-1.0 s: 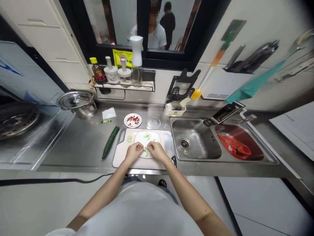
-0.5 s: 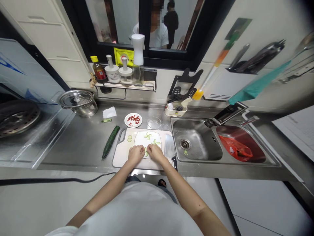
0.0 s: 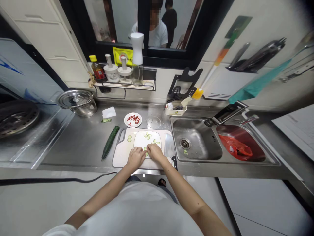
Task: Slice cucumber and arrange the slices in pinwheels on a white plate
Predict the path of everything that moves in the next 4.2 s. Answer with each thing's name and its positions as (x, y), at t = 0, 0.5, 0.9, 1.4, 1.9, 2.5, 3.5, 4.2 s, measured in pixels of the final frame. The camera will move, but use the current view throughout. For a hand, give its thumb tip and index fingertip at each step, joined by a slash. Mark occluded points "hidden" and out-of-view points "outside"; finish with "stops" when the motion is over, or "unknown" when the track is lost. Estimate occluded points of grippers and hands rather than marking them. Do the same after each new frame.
thin cucumber slice: (130, 140) (130, 140) (130, 140) (130, 140) (130, 140) (129, 140) (136, 139) (141, 141)
left hand: (145, 154)/(147, 152) (146, 155)/(146, 153) (147, 155)/(146, 153) (147, 154)/(146, 154) (140, 148)/(140, 149) (129, 140)/(126, 138) (136, 139)/(134, 136) (142, 142)/(139, 137)
right hand: (148, 149)/(148, 150) (148, 149)/(148, 151) (148, 150)/(148, 151) (149, 150)/(148, 151) (151, 148)/(150, 150) (156, 150)/(153, 152) (154, 145)/(151, 146) (144, 140)/(143, 140)

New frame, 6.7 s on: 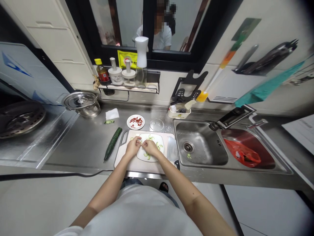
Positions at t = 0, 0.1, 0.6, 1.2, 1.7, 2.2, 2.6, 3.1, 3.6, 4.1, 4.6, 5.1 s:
thin cucumber slice: hidden hidden hidden hidden hidden hidden hidden (133, 140) (134, 139) (144, 140) stops
left hand: (140, 144)/(141, 139) (139, 144)/(141, 139) (139, 143)/(141, 142) (140, 142)/(140, 142) (140, 142)/(141, 142) (140, 142)/(142, 142) (132, 141)/(133, 139) (132, 140)/(131, 138) (134, 139)/(134, 139) (143, 139)/(142, 135) (143, 137)/(146, 139) (146, 140)/(144, 134)
right hand: (144, 145)/(143, 147) (144, 144)/(143, 146) (143, 143)/(142, 143) (143, 146)/(142, 145) (143, 146)/(142, 144) (143, 146)/(142, 145) (148, 146)/(146, 144) (157, 148)/(153, 149) (158, 149)/(154, 150) (152, 140)/(149, 137) (148, 137)/(147, 140) (148, 139)/(148, 141)

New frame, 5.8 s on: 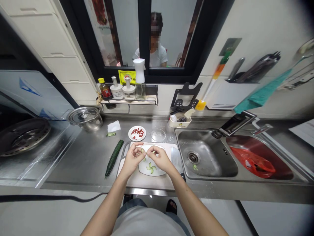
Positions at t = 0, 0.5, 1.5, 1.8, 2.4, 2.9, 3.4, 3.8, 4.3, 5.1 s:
left hand: (147, 153)/(143, 144) (145, 152)/(144, 148) (140, 157)/(142, 157) (140, 157)/(142, 156) (142, 160)/(145, 157) (144, 161)/(144, 158) (142, 158)/(141, 160) (139, 157)/(141, 157) (141, 160)/(143, 158) (140, 157)/(141, 156)

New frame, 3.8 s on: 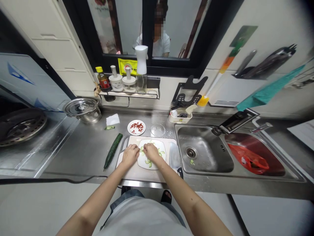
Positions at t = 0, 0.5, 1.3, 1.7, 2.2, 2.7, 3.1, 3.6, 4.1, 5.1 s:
left hand: (138, 151)/(140, 151) (140, 154)/(142, 153) (139, 152)/(140, 150) (139, 151)/(140, 151) (140, 153)/(143, 153) (140, 154)/(142, 153) (140, 153)/(143, 153) (135, 150)/(138, 147) (132, 134)/(133, 132) (134, 130)/(133, 131)
right hand: (144, 149)/(144, 150) (144, 149)/(144, 149) (144, 149)/(145, 150) (144, 152)/(147, 151) (144, 152)/(146, 151) (145, 149)/(146, 150) (145, 149)/(146, 148) (150, 149)/(150, 150) (162, 156)/(160, 160) (161, 158)/(159, 161)

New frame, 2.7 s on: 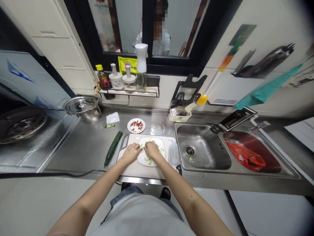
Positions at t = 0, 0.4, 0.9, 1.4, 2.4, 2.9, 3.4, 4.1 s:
left hand: (140, 151)/(142, 151) (139, 151)/(142, 150) (135, 147)/(138, 144) (132, 132)/(133, 130) (134, 128)/(133, 129) (134, 127)/(133, 128) unknown
right hand: (145, 147)/(146, 147) (145, 146)/(146, 146) (150, 146)/(150, 148) (161, 153)/(160, 157) (161, 155)/(159, 158) (158, 152)/(156, 155) (157, 147)/(156, 150) (152, 143)/(151, 145)

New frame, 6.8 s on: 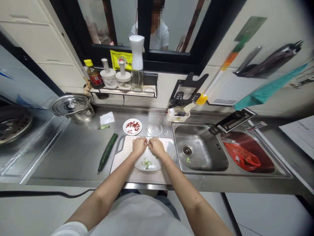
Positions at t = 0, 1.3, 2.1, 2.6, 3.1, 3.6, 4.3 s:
red goji berry: hidden hidden hidden hidden (136, 129) (147, 142) (151, 147)
left hand: (147, 143)/(146, 143) (132, 131)/(133, 130) (135, 130)/(135, 128) (135, 129)/(136, 127) (137, 129)/(138, 129) (148, 142)/(145, 139) (152, 148)/(151, 145)
right hand: (150, 143)/(150, 144) (155, 149)/(153, 150) (157, 149)/(155, 150) (157, 149)/(155, 151) (157, 149)/(155, 151) (154, 144)/(152, 144) (158, 148)/(157, 149)

